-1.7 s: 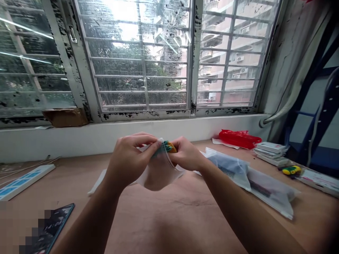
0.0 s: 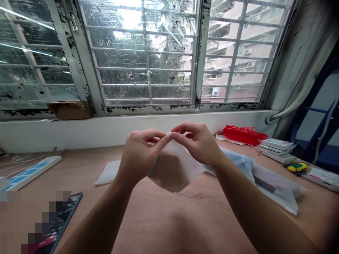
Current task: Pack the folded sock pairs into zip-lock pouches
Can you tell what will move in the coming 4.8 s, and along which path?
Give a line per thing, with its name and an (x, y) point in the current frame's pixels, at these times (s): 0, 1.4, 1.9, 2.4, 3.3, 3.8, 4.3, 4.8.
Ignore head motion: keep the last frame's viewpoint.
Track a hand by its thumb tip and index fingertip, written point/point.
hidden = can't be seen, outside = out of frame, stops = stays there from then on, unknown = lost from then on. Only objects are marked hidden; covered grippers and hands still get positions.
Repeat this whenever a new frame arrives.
orange and green socks: (168, 170) hidden hidden hidden (234, 159) stops
frosted zip-lock pouch: (174, 166) (203, 141) (221, 154) (220, 159) (235, 159) stops
navy socks with white trim: (168, 164) (168, 164) (168, 164) (168, 164) (168, 164) (161, 165) (158, 183) (160, 182)
left hand: (171, 136)/(172, 140) (158, 128)/(157, 131) (171, 139)/(168, 143) (157, 181)/(157, 183) (154, 185)/(155, 186) (152, 186)/(154, 173) (153, 179)/(150, 175) (148, 174)/(150, 169)
right hand: (172, 134)/(170, 137) (205, 144)/(200, 141) (217, 155)/(216, 144) (214, 161)/(213, 145) (191, 162)/(191, 152) (172, 166)/(172, 166) (170, 189)/(169, 172) (170, 183)/(170, 176)

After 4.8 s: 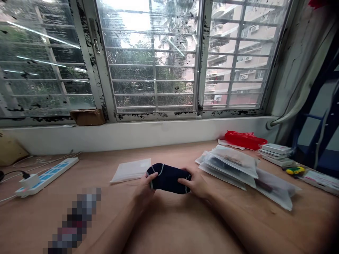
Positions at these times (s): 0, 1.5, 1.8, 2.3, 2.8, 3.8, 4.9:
navy socks with white trim: (169, 178) (173, 188) (176, 185) (181, 180) (169, 192) (187, 162) (170, 164)
frosted zip-lock pouch: (132, 170) (132, 170) (132, 170) (136, 166) (171, 171) (157, 160) (166, 180)
left hand: (159, 172)/(159, 169) (172, 189)/(169, 180) (168, 185)/(168, 176) (130, 171)/(132, 172) (156, 174)/(162, 173) (151, 173)/(151, 177) (160, 177)/(158, 172)
right hand: (178, 181)/(177, 175) (174, 194)/(173, 183) (179, 185)/(178, 183) (183, 180)/(183, 179) (178, 191)/(171, 186) (187, 155)/(185, 157) (183, 163)/(176, 167)

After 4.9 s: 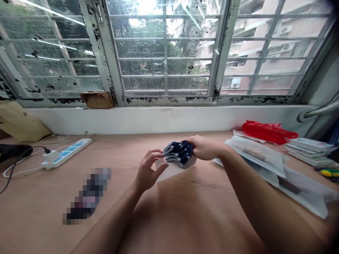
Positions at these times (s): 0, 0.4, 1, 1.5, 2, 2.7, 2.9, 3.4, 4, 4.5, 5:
navy socks with white trim: (179, 152) (178, 152) (176, 150) (173, 155) (174, 154) (168, 158) (168, 167) (171, 156) (169, 157) (166, 161) (171, 164)
frosted zip-lock pouch: (174, 168) (177, 166) (173, 164) (173, 164) (174, 158) (169, 154) (172, 159) (168, 156) (165, 153) (166, 162) (171, 166)
left hand: (167, 164)/(165, 159) (165, 157)/(164, 157) (159, 152)/(159, 152) (160, 154)/(161, 155) (164, 156)/(165, 155) (167, 166)/(167, 153) (169, 173)/(170, 159) (162, 162)/(162, 164) (155, 155)/(155, 156) (152, 148)/(150, 151) (161, 155)/(160, 151)
right hand: (193, 152)/(185, 155) (178, 159)/(176, 153) (169, 153)/(175, 155) (172, 161)/(173, 160) (178, 158)/(179, 156) (166, 161)/(171, 160) (170, 172)/(167, 169) (170, 162)/(170, 157) (165, 165)/(164, 155) (170, 162)/(166, 143) (173, 149)/(178, 154)

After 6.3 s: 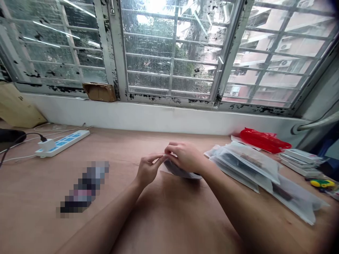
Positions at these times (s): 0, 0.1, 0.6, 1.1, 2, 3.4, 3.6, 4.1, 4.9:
navy socks with white trim: (179, 169) (178, 165) (162, 156) (172, 156) (195, 149) stops
frosted zip-lock pouch: (179, 169) (178, 165) (163, 156) (171, 155) (195, 150) stops
left hand: (167, 157)/(170, 156) (164, 154)/(166, 153) (145, 143)/(145, 143) (157, 150)/(156, 146) (169, 174)/(169, 162) unknown
right hand: (167, 154)/(169, 157) (170, 153)/(172, 156) (186, 148)/(185, 148) (176, 155)/(175, 156) (196, 175)/(193, 166) (195, 176)/(192, 165) (195, 176)/(191, 165) (195, 176)/(192, 165) (193, 168)/(197, 152)

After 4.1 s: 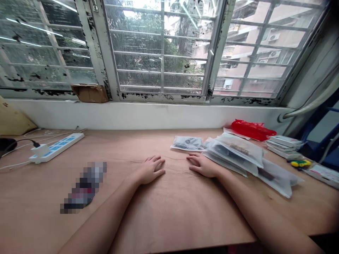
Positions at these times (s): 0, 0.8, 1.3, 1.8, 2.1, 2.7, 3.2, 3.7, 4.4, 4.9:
navy socks with white trim: (188, 143) (188, 143) (188, 144) (171, 153) (172, 153) (163, 155) (160, 156) (161, 155) (174, 152) (174, 153)
frosted zip-lock pouch: (188, 144) (188, 144) (187, 144) (171, 153) (172, 154) (162, 156) (159, 156) (160, 156) (175, 152) (174, 151)
left hand: (165, 171)/(165, 161) (166, 170)/(165, 161) (166, 170)/(165, 159) (159, 156)/(161, 158) (166, 161)/(167, 159) (176, 167)/(179, 168) (172, 165)/(175, 168) (178, 170)/(180, 169) (157, 155)/(157, 154) (159, 156)/(159, 157)
right hand: (190, 168)/(186, 158) (188, 161)/(191, 146) (186, 163)/(188, 148) (187, 161)/(184, 154) (184, 160)/(183, 161) (179, 164)/(175, 165) (179, 163)/(177, 163) (178, 167)/(176, 169) (195, 153)/(193, 154) (186, 156)/(184, 156)

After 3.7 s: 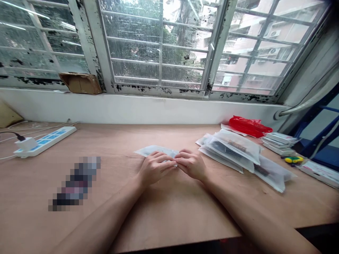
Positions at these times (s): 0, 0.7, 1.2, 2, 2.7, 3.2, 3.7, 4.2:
navy socks with white trim: (158, 151) (171, 148) (171, 148) (180, 154) (191, 170) (188, 172) (179, 168) (172, 139)
frosted zip-lock pouch: (157, 152) (172, 147) (171, 147) (173, 149) (148, 142) (132, 139) stops
left hand: (174, 166)/(177, 165) (153, 150)/(154, 150) (156, 151)/(155, 152) (162, 157)/(161, 160) (148, 154)/(149, 151) (143, 149)/(139, 145) (169, 159)/(167, 152) (159, 136)/(155, 135)
right hand: (175, 163)/(173, 165) (192, 148)/(191, 150) (183, 152)/(181, 152) (186, 151)/(181, 146) (184, 158)/(182, 156) (187, 169)/(179, 155) (187, 173)/(179, 159) (182, 139)/(183, 131)

